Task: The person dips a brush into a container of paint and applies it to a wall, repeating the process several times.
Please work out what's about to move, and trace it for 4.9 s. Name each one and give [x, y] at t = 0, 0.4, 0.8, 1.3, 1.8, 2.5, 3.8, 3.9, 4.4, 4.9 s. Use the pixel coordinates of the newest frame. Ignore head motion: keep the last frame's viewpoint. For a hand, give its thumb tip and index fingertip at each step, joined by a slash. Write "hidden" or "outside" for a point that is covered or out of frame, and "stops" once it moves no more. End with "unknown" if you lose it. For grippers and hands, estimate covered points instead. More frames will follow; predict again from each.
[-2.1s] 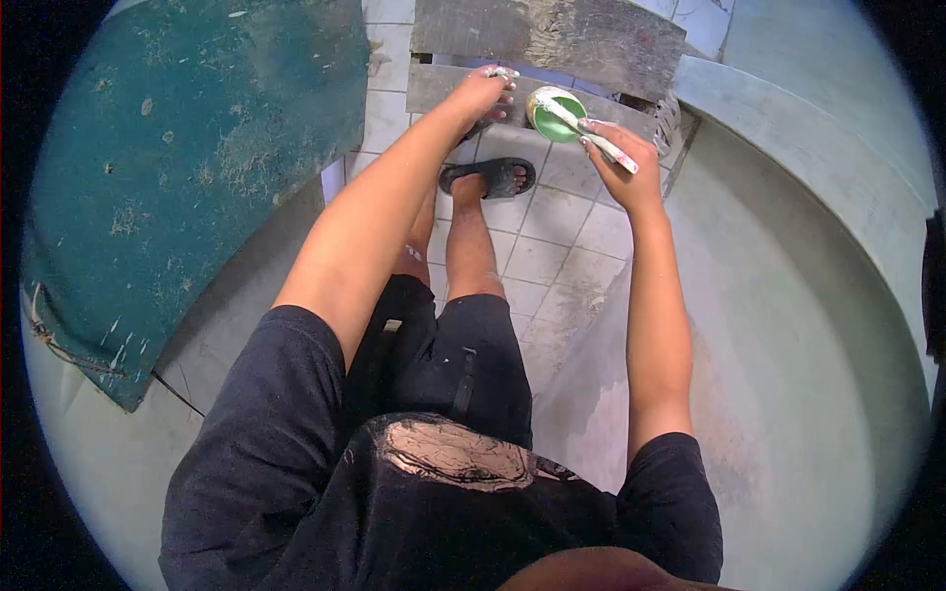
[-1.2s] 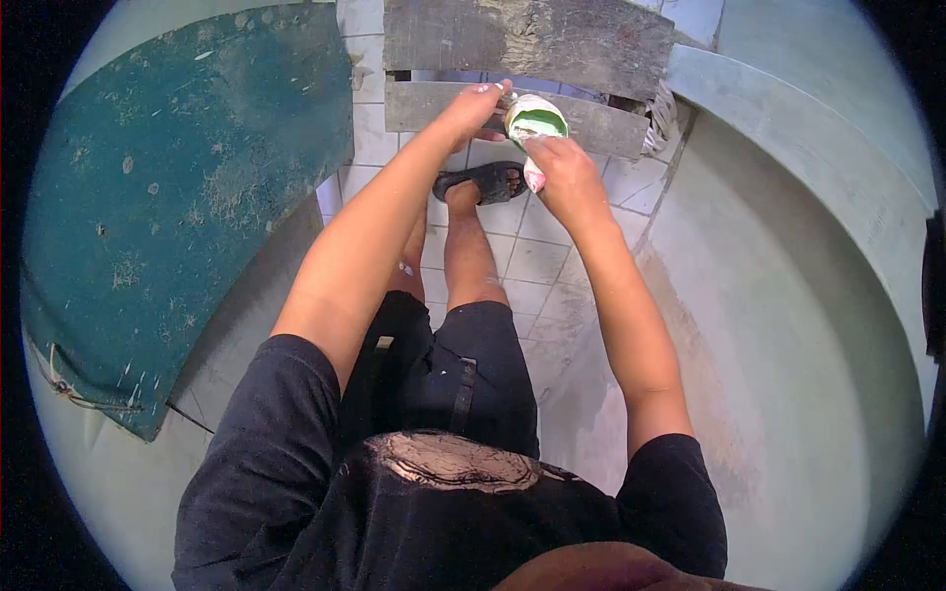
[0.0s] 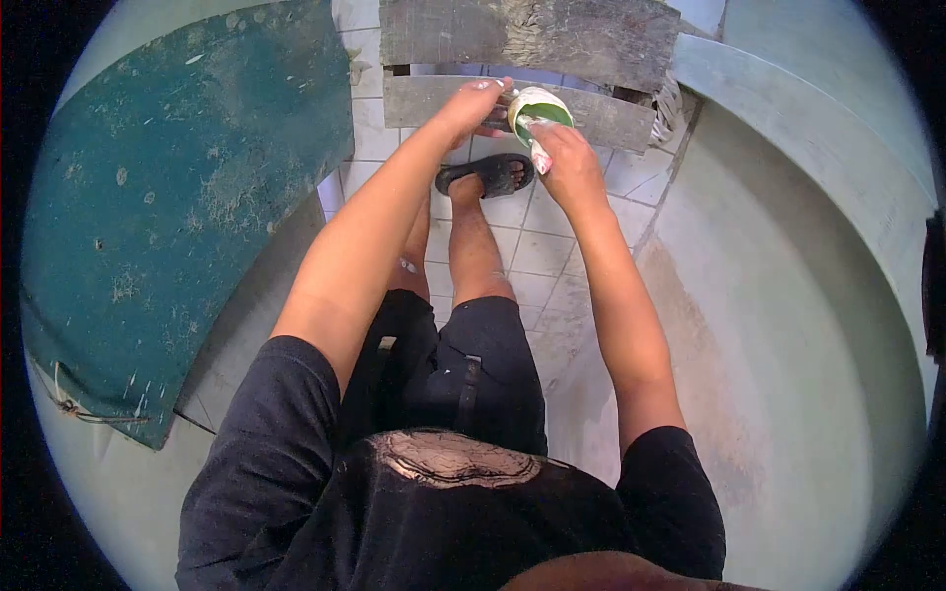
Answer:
white-handled paintbrush: [537, 145] [539, 147] [547, 152] [574, 141] [573, 140] [572, 140] [571, 144] [584, 150] [597, 175] [708, 419]
left hand: [510, 80]/[513, 95] [511, 82]/[515, 97] [511, 84]/[514, 96] [507, 102]/[515, 105] [502, 95]/[516, 107] [511, 113]/[518, 107] [514, 116]/[521, 106] [517, 114]/[523, 106] [469, 105]/[471, 111] [469, 65]/[456, 70]
right hand: [544, 151]/[535, 128] [548, 153]/[537, 129] [548, 166]/[549, 142] [572, 145]/[577, 139] [574, 141]/[572, 134] [576, 142]/[574, 135] [571, 150]/[576, 140] [581, 159]/[587, 149] [607, 186]/[603, 170] [703, 434]/[709, 416]

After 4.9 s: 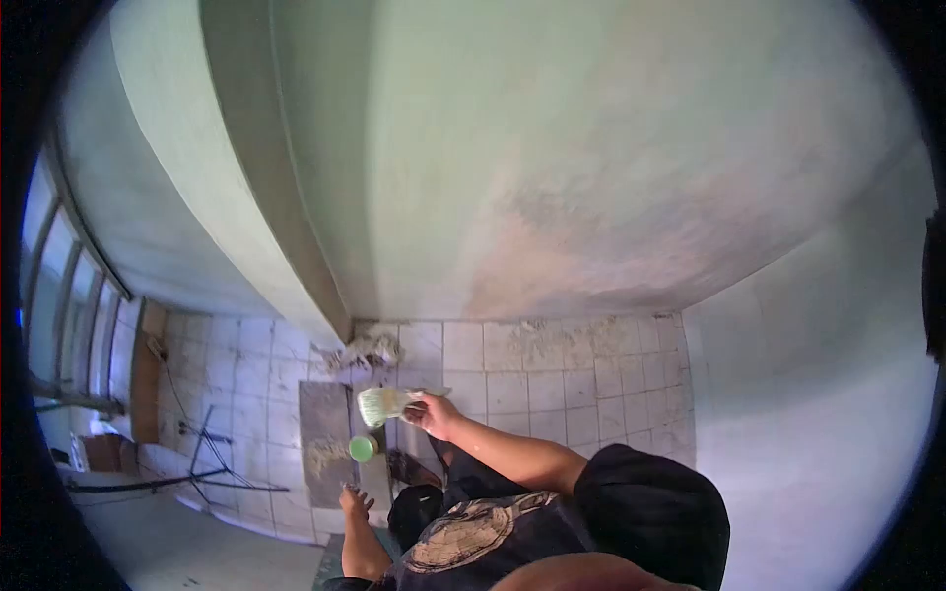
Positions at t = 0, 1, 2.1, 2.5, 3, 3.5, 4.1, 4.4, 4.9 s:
white-handled paintbrush: [399, 402] [540, 359] [607, 352] [582, 323] [545, 171] [517, 194] [550, 152] [498, 228] [551, 149]
left hand: [344, 482]/[351, 484] [418, 439]/[413, 432] [480, 381]/[476, 385] [470, 354]/[468, 358] [388, 237]/[400, 238] [372, 286]/[382, 290] [376, 294]/[384, 299] [373, 316]/[380, 323] [372, 312]/[377, 318]
right hand: [414, 392]/[406, 393] [564, 364]/[552, 359] [617, 359]/[610, 355] [595, 330]/[593, 324] [551, 185]/[556, 190] [516, 205]/[523, 210] [551, 161]/[553, 165] [496, 236]/[501, 239] [553, 155]/[557, 160]

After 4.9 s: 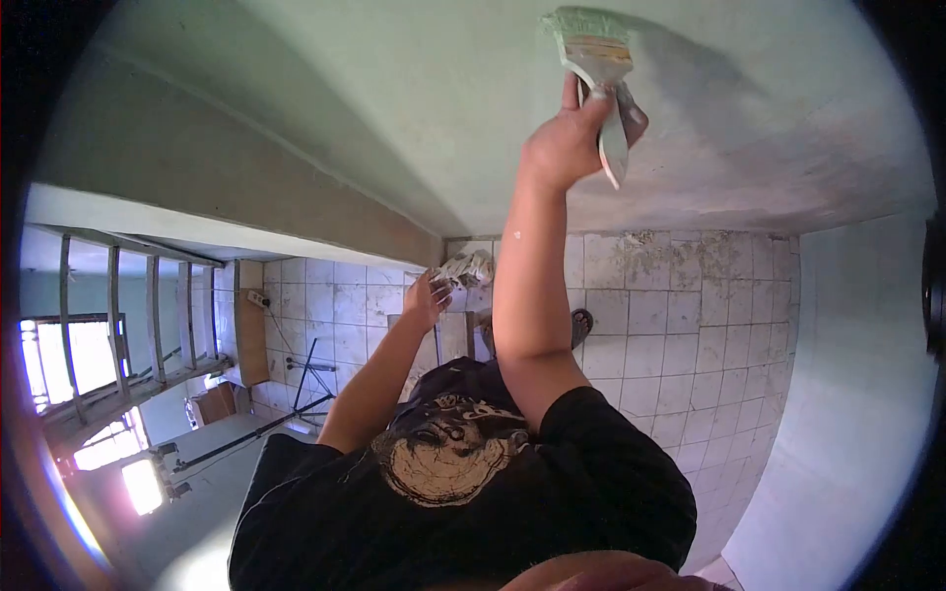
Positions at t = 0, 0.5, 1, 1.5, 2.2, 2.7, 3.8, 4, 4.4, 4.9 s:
white-handled paintbrush: [600, 77] [566, 204] [570, 144] [555, 205] [545, 210] [542, 187] [545, 218] [543, 227] [534, 202] [551, 213]
left hand: [428, 270]/[437, 273] [431, 289]/[438, 292] [431, 288]/[438, 290] [430, 304]/[436, 308] [437, 304]/[443, 308] [438, 303]/[442, 308] [448, 294]/[451, 293] [445, 301]/[449, 300] [450, 306]/[453, 306] [442, 306]/[444, 304]
right hand: [602, 90]/[613, 94] [565, 205]/[569, 210] [569, 160]/[578, 162] [552, 207]/[554, 209] [542, 217]/[546, 218] [535, 198]/[547, 200] [543, 222]/[546, 223] [540, 228]/[543, 229] [533, 211]/[538, 210] [551, 216]/[553, 217]

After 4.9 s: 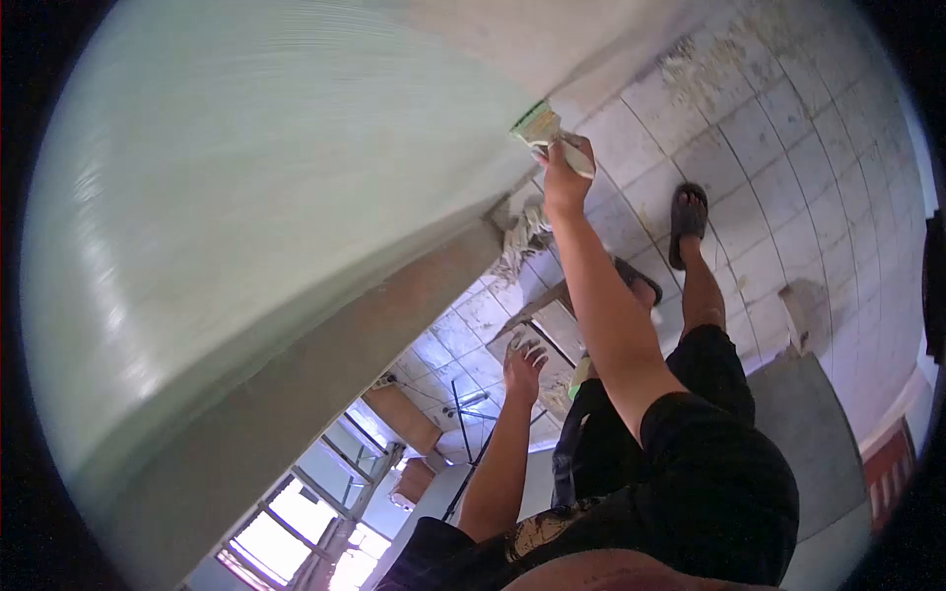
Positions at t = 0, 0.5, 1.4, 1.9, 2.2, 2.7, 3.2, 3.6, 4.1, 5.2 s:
white-handled paintbrush: [550, 136] hidden hidden [372, 108] [253, 174] [57, 298] hidden hidden [352, 145] [397, 49]
left hand: [517, 345]/[519, 334] [461, 381]/[456, 360] [466, 388]/[458, 367] [494, 390]/[489, 369] [494, 357]/[483, 344] [535, 362]/[525, 345] [599, 389]/[590, 375] [606, 376]/[595, 360] [579, 331]/[564, 318] [519, 212]/[515, 205]

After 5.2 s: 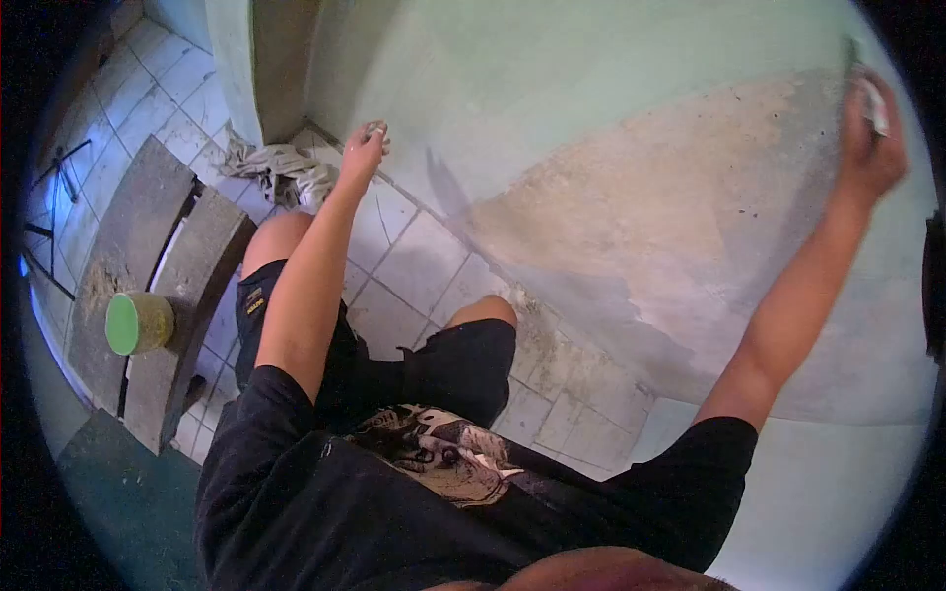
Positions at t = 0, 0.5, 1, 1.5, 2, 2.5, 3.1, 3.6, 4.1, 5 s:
white-handled paintbrush: [865, 89] [528, 147] [538, 118] [569, 98] [482, 173] [820, 59] [753, 46] [694, 51] [704, 37] hidden
right hand: [856, 85]/[864, 73] [521, 165]/[518, 161] [545, 127]/[541, 113] [563, 109]/[565, 98] [489, 189]/[486, 180] [821, 66]/[824, 53] [745, 40]/[756, 35] [685, 71]/[679, 54] [698, 26]/[703, 35] unknown

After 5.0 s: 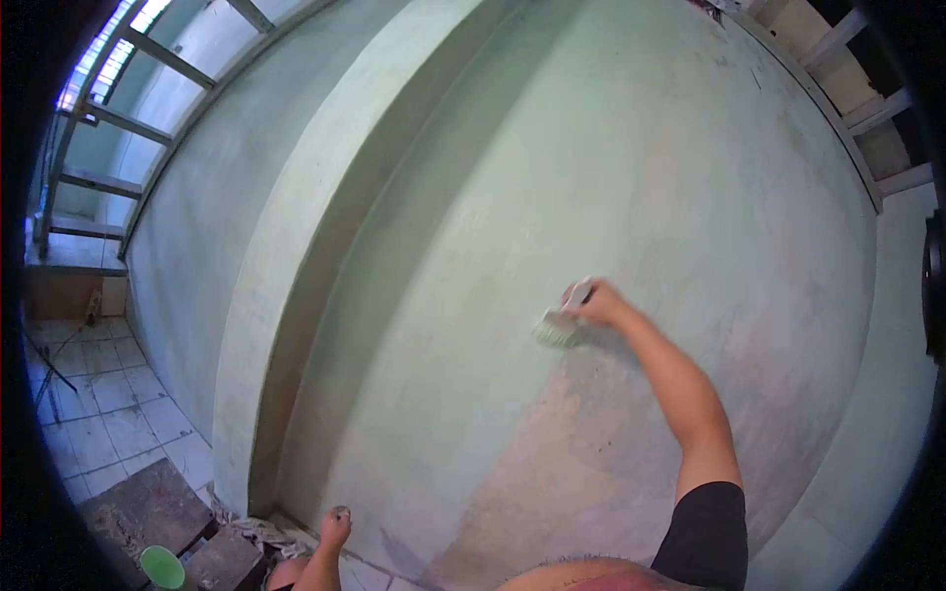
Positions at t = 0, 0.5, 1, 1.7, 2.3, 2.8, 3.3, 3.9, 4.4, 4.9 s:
white-handled paintbrush: [568, 312] [590, 268] [598, 271] [485, 436] [563, 241] [487, 378] [486, 364] [535, 325] [460, 483] hidden
right hand: [568, 312]/[567, 303] [593, 276]/[589, 268] [596, 268]/[596, 262] [496, 438]/[493, 432] [557, 250]/[569, 243] [481, 382]/[487, 373] [485, 373]/[479, 363] [533, 327]/[542, 317] [470, 490]/[468, 486] [598, 237]/[608, 237]

